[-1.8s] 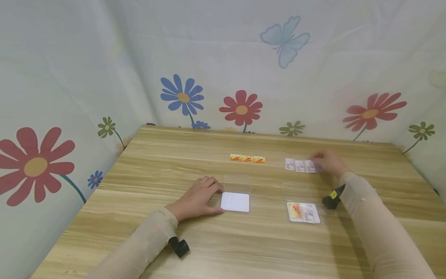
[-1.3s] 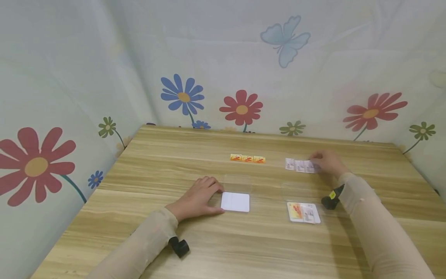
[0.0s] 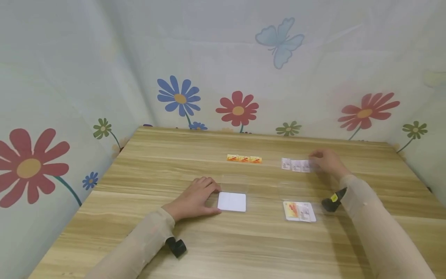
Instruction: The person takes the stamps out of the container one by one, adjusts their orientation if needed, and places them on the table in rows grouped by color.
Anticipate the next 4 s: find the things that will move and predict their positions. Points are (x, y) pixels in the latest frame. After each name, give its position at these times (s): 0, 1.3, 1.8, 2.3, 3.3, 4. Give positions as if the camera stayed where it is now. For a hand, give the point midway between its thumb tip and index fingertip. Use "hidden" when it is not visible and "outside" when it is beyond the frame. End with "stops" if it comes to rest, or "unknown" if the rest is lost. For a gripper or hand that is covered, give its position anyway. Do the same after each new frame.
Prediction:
left hand: (217, 200) (223, 194) (226, 195) (233, 195) (254, 200) (264, 202)
right hand: (303, 157) (307, 163) (305, 167) (303, 172) (300, 183) (292, 193)

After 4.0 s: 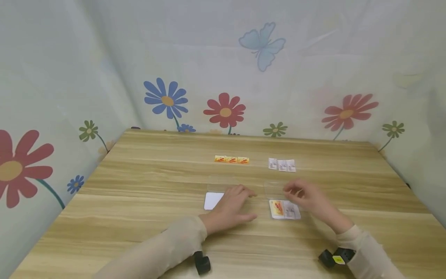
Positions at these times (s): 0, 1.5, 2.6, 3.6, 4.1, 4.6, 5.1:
left hand: (251, 203) (265, 207) stops
right hand: (278, 192) (271, 202) (271, 202) (270, 201) (270, 201) (273, 201) (276, 198)

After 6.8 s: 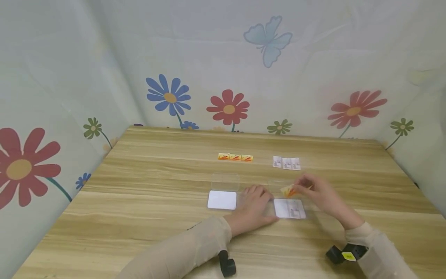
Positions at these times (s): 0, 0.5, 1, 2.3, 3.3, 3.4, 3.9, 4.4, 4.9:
yellow and red stamp: (289, 191) (294, 178) (296, 165) (279, 149) (266, 154) (265, 154) (261, 157) stops
right hand: (288, 186) (292, 173) (291, 160) (277, 145) (264, 150) (263, 151) (260, 155) stops

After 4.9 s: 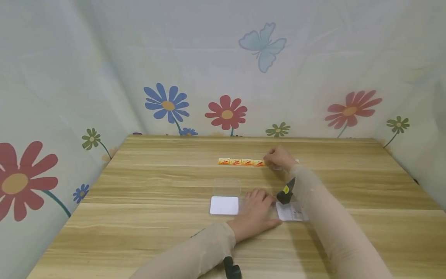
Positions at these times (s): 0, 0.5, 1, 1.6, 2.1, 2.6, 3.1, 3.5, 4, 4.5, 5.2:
right hand: (261, 160) (262, 152) (267, 152) (271, 152) (275, 160) (281, 169) (284, 176) (288, 185) (292, 194) (293, 202) (293, 204)

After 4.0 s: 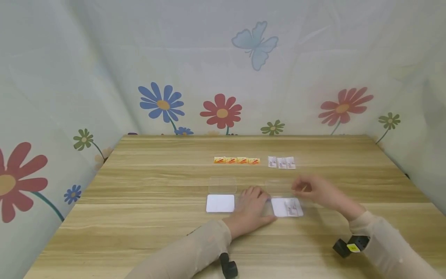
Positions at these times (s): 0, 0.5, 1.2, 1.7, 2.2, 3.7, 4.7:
pale pink stamp: (292, 207) (292, 207) (291, 208) (292, 207) (294, 203) (299, 188) (304, 176)
right hand: (286, 191) (287, 198) (287, 200) (289, 199) (292, 196) (294, 179) (297, 167)

